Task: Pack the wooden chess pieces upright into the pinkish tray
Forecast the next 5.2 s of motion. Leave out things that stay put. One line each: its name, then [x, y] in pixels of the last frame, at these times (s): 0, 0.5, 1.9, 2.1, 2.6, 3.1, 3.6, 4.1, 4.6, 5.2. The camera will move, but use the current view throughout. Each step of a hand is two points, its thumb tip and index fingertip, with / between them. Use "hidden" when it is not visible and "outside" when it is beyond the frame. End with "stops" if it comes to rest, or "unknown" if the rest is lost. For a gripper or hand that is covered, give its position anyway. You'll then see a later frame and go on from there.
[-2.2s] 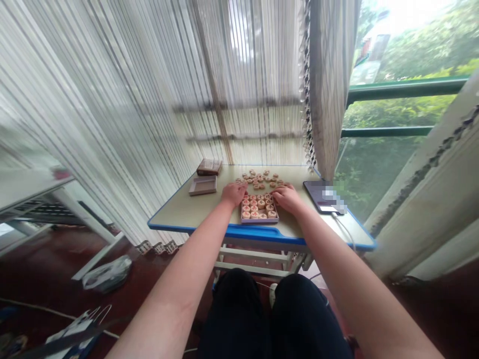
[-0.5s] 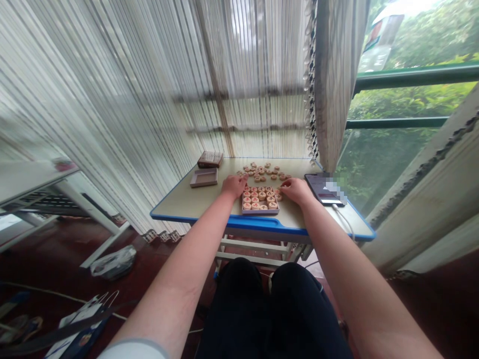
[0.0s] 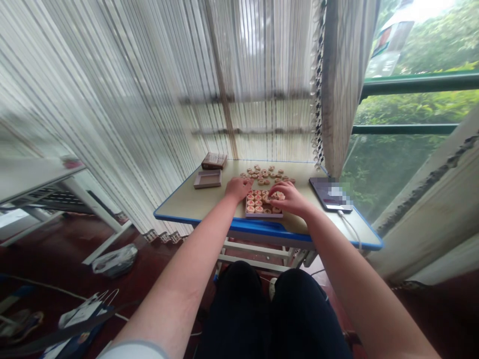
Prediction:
round wooden chess piece: [269, 200] [266, 207] stops
right hand: [271, 201]/[270, 197] [267, 209]/[266, 205] [266, 204]/[264, 204] [264, 205]/[263, 204] [272, 194]/[270, 193] [283, 198]/[282, 199] [284, 199]/[284, 199] [284, 202]/[283, 199] [287, 204]/[285, 203] [277, 197]/[278, 194]

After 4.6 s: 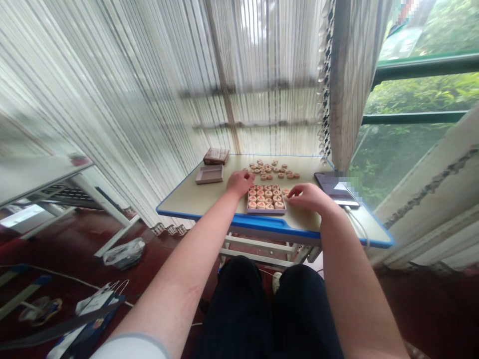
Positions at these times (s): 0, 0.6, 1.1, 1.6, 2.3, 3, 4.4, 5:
right hand: [290, 199]/[289, 198] [280, 192]/[282, 190] [268, 200]/[271, 197] [267, 200]/[269, 199] [278, 194]/[274, 195] [282, 193]/[278, 193] [266, 198]/[263, 198] [261, 194]/[256, 193]

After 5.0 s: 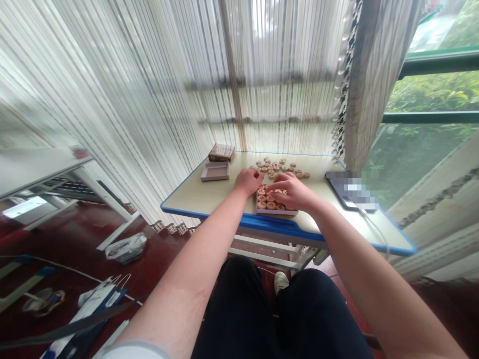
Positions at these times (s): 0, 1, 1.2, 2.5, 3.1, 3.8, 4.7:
round wooden chess piece: hidden [296, 192] [296, 192] [296, 192] [297, 190] [294, 182] [300, 179]
left hand: [264, 174]/[260, 179] [260, 172]/[257, 175] [259, 171]/[257, 173] [255, 179]/[260, 181] [254, 175]/[259, 177] [259, 175]/[257, 181] [258, 169]/[256, 171]
right hand: [272, 194]/[266, 193] [309, 170]/[303, 165] [307, 172]/[304, 163] [291, 179]/[291, 180] [295, 186]/[292, 185] [291, 181]/[294, 183] [300, 195]/[304, 197]

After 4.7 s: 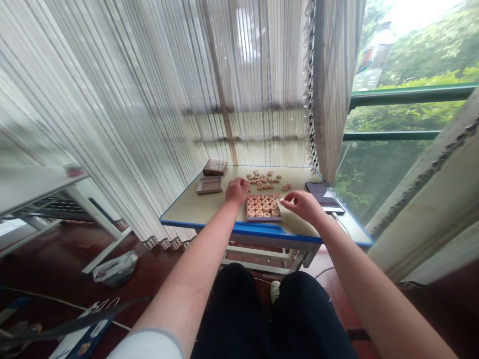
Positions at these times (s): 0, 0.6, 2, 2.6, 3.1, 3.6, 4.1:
left hand: [248, 181]/[246, 183] [244, 190]/[240, 186] [244, 196]/[242, 194] [245, 197]/[243, 194] [231, 184]/[229, 180] [201, 160]/[202, 161] [205, 163]/[208, 165]
right hand: [282, 202]/[286, 203] [289, 213]/[290, 211] [268, 216]/[267, 213] [275, 212]/[273, 210] [254, 190]/[249, 189] [223, 165]/[221, 166] [218, 166]/[218, 165]

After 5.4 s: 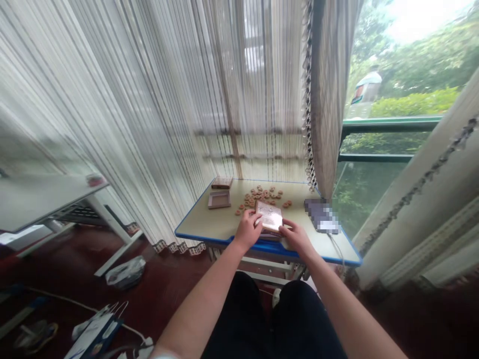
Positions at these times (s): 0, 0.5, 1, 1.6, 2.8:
printed chess box lid: [269, 217] [266, 220] [266, 221] [295, 226] [297, 218]
left hand: [261, 220]/[262, 214] [259, 225]/[258, 220] [270, 236]/[262, 224] [302, 240]/[292, 227] [287, 201]/[285, 205]
right hand: [281, 226]/[279, 220] [279, 224]/[277, 217] [280, 228]/[277, 222] [311, 231]/[309, 230] [304, 228]/[309, 222]

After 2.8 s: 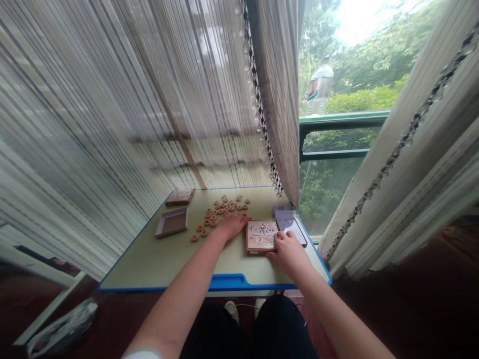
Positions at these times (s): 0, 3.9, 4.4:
printed chess box lid: [262, 236] [264, 191] [264, 192]
right hand: [269, 252]/[275, 240] [258, 199]/[259, 198] unknown

